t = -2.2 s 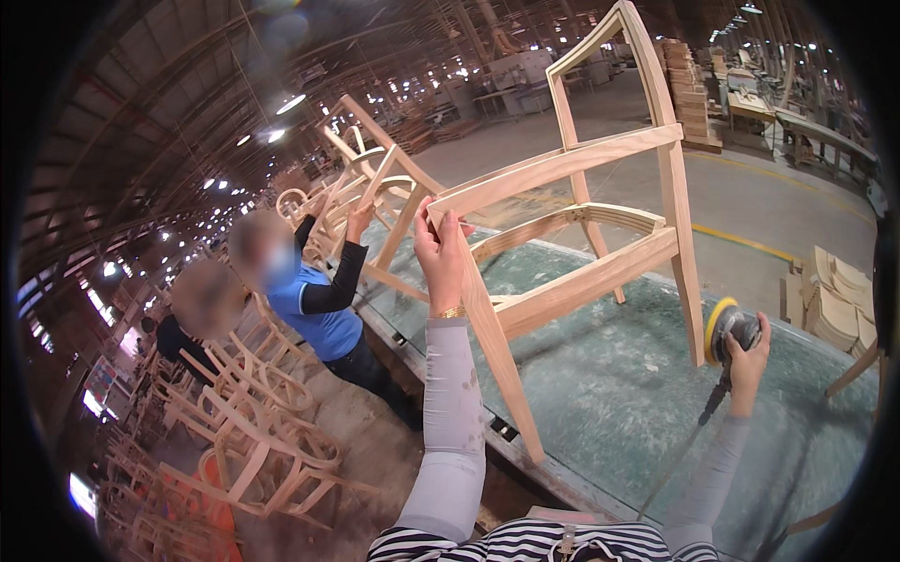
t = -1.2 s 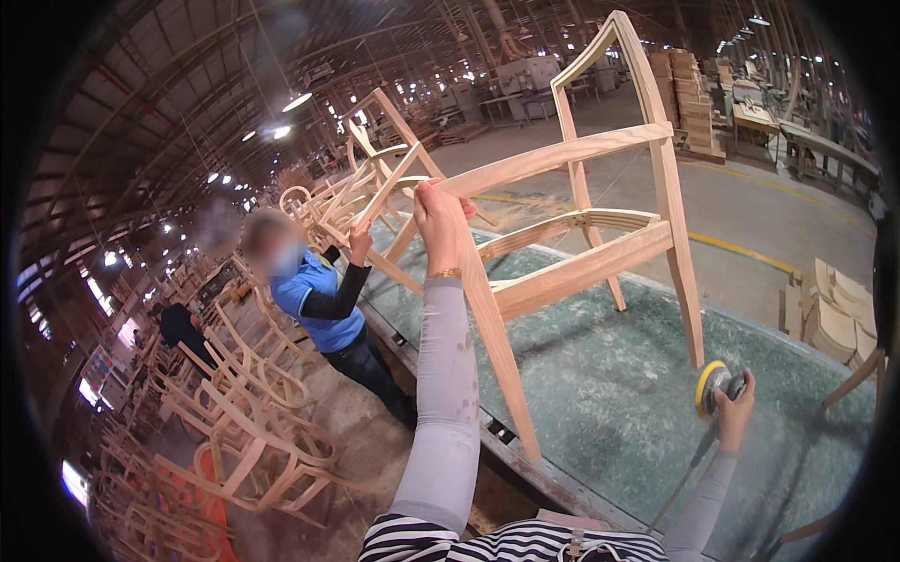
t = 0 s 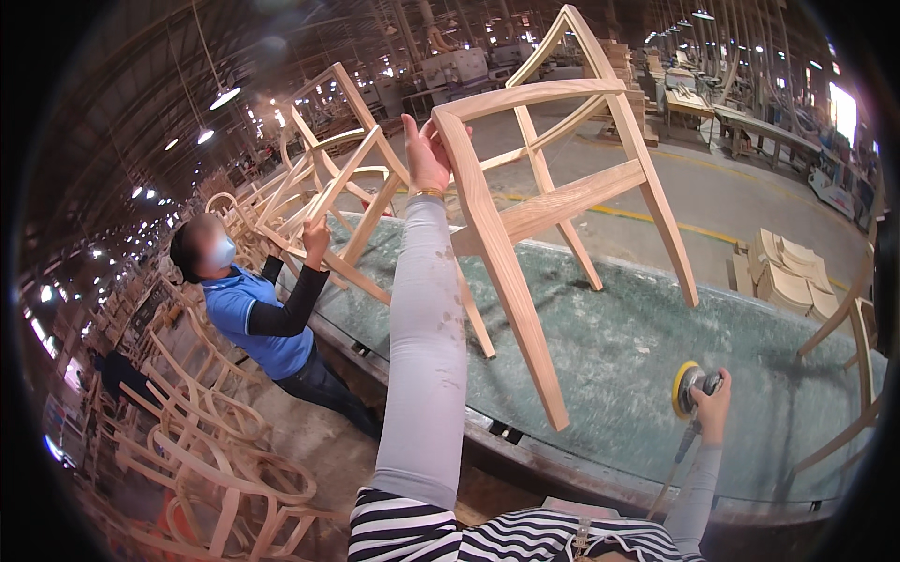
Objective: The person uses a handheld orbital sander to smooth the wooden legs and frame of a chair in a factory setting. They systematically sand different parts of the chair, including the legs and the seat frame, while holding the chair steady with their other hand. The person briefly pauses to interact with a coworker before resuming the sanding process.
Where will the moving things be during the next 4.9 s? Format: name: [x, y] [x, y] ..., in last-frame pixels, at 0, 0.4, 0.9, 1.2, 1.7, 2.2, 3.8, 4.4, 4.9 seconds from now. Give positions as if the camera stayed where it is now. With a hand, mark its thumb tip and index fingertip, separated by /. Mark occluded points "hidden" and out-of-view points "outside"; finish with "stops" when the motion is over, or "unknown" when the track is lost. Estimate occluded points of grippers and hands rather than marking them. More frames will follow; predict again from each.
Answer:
orbital sander with yellow pad: [693, 389] [691, 405] [737, 412] [795, 431] [834, 294] [815, 285] hidden [524, 558] [547, 546]
wooden armchair frame: [541, 197] [543, 196] [601, 249] [659, 264] [682, 258] [694, 252] [400, 412] hidden hidden
left hand: [392, 116]/[443, 113] [468, 126]/[463, 133] [632, 231]/[601, 220] [768, 311]/[739, 290] [758, 380]/[751, 360] [757, 383]/[750, 370] [636, 519]/[633, 515] outside outside
right hand: [694, 388]/[720, 366] [689, 407]/[716, 383] [736, 417]/[759, 391] [797, 434]/[814, 410] [841, 299]/[837, 240] [813, 291]/[798, 242] unknown

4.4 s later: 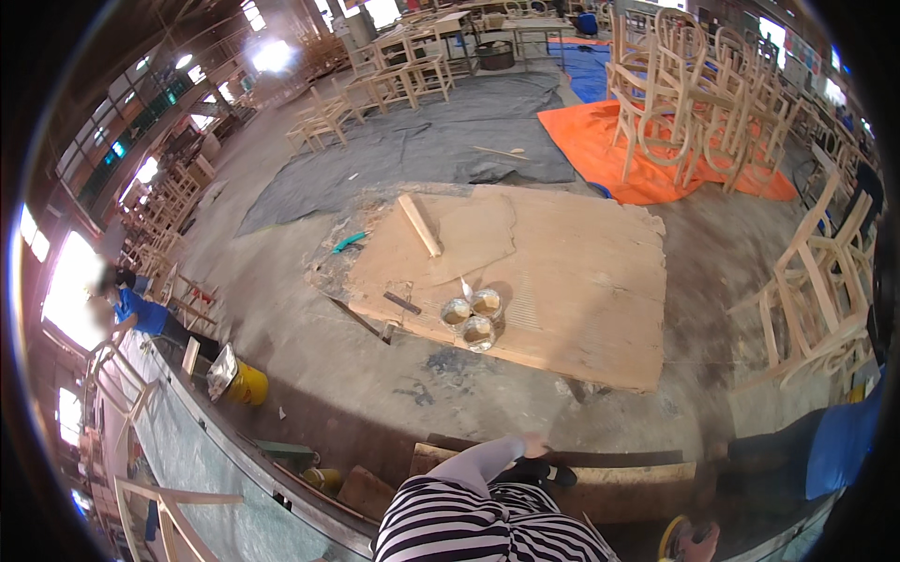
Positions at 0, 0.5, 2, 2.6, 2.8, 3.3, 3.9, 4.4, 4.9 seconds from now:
orbital sander with yellow pad: [683, 541] [653, 547] [638, 540] [637, 542] [638, 544] [630, 540] [627, 545] hidden hidden
left hand: [553, 457]/[548, 452] [570, 472]/[566, 464] [650, 376]/[657, 345] [782, 477]/[751, 550] unknown
right hand: [687, 530]/[707, 523] [662, 542]/[671, 542] [648, 539]/[652, 546] [643, 542]/[650, 544] [641, 541]/[648, 544] [635, 544]/[642, 549] [625, 542]/[633, 545] [617, 545]/[621, 550] [613, 546]/[617, 552]

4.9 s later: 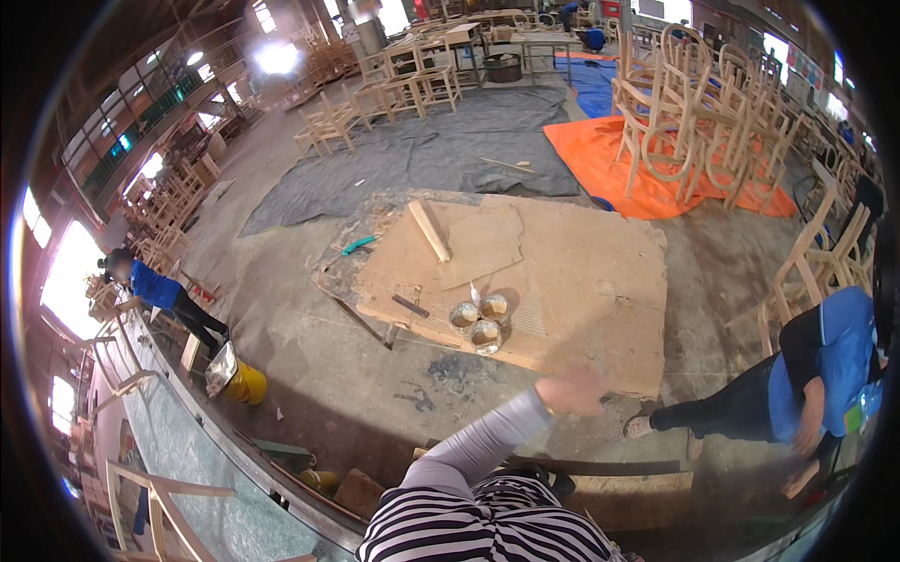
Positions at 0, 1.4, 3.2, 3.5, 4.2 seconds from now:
left hand: [594, 409]/[614, 381] [683, 397]/[704, 370] [603, 204]/[573, 142] [743, 201]/[679, 132] unknown
right hand: [613, 550]/[617, 557] outside outside outside outside

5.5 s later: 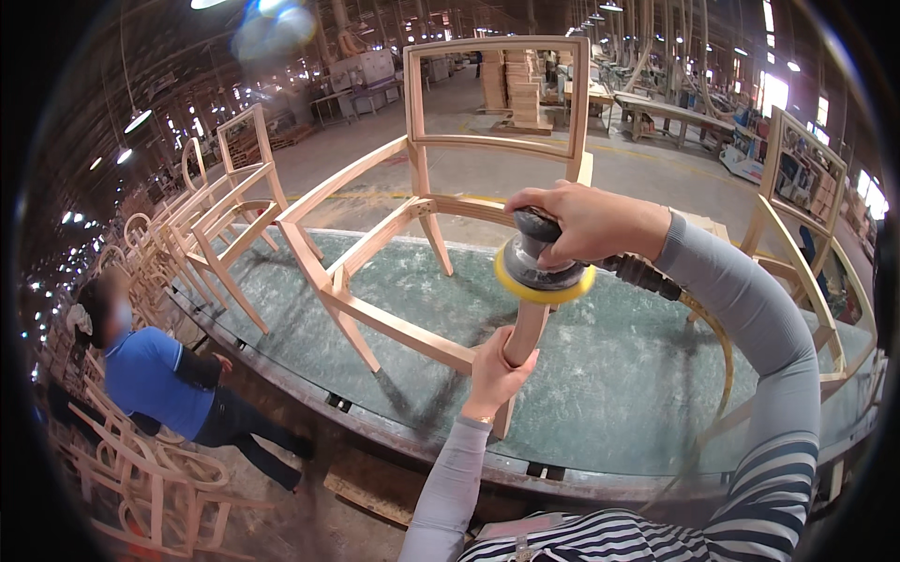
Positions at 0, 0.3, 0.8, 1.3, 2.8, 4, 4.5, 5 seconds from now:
orbital sander with yellow pad: [543, 259] [552, 245] [535, 258] [548, 244] [623, 229] [536, 344] [552, 355] [530, 357]
wooden armchair frame: [450, 225] [452, 222] [453, 222] [455, 222] [451, 227] [476, 231] [482, 232] [485, 226]
left hand: [536, 352]/[521, 335] [538, 352]/[523, 336] [538, 353]/[524, 339] [538, 352]/[524, 336] [521, 379]/[507, 335] [441, 358]/[452, 345] [442, 359]/[454, 347] [448, 358]/[461, 344]
right hand: [549, 259]/[516, 205] [555, 250]/[524, 199] [543, 263]/[512, 206] [550, 247]/[521, 197] [627, 245]/[650, 195] [515, 363]/[527, 352] [531, 371]/[558, 371] [517, 375]/[537, 367]

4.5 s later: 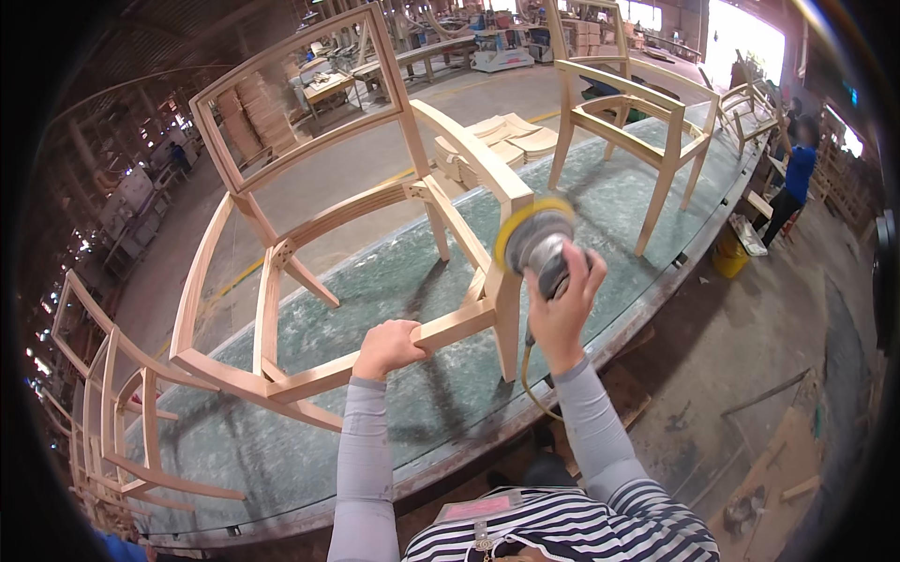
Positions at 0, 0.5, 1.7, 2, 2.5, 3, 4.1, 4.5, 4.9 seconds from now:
orbital sander with yellow pad: [539, 244] [527, 259] [521, 242] [510, 261] [493, 246] [517, 248] [525, 270] [525, 269] [541, 350]
wooden armchair frame: [354, 232] [354, 224] [408, 124] [404, 130] [393, 135] [330, 247] [355, 227] stops
left hand: [426, 357]/[422, 340] [430, 351]/[426, 332] [401, 336]/[392, 328] [399, 336]/[391, 329] [402, 343]/[395, 323] [426, 351]/[421, 338] stops
right hand: [528, 276]/[561, 245] [523, 287]/[548, 254] [501, 276]/[521, 238] [490, 293]/[507, 259] [488, 280]/[484, 254] [517, 277]/[541, 249] [514, 300]/[544, 271] [516, 300]/[543, 268] [543, 369]/[562, 329]

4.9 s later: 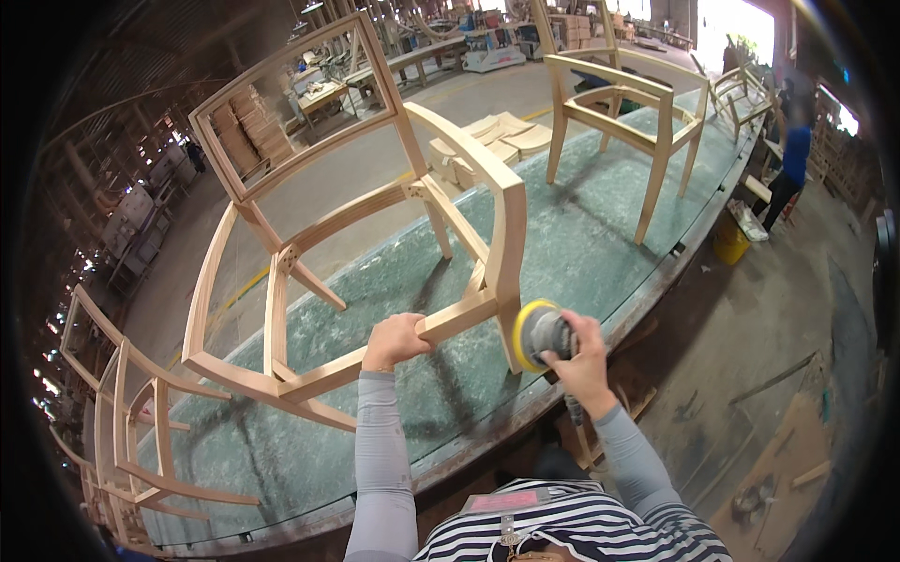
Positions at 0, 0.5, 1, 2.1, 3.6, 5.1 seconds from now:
orbital sander with yellow pad: [544, 336] [521, 190] [520, 135] [538, 198] [544, 253] [535, 220]
right hand: [547, 355]/[563, 313] [536, 222]/[525, 189] [546, 139]/[500, 86] [561, 212]/[533, 146] [553, 286]/[548, 229] [557, 246]/[548, 172]

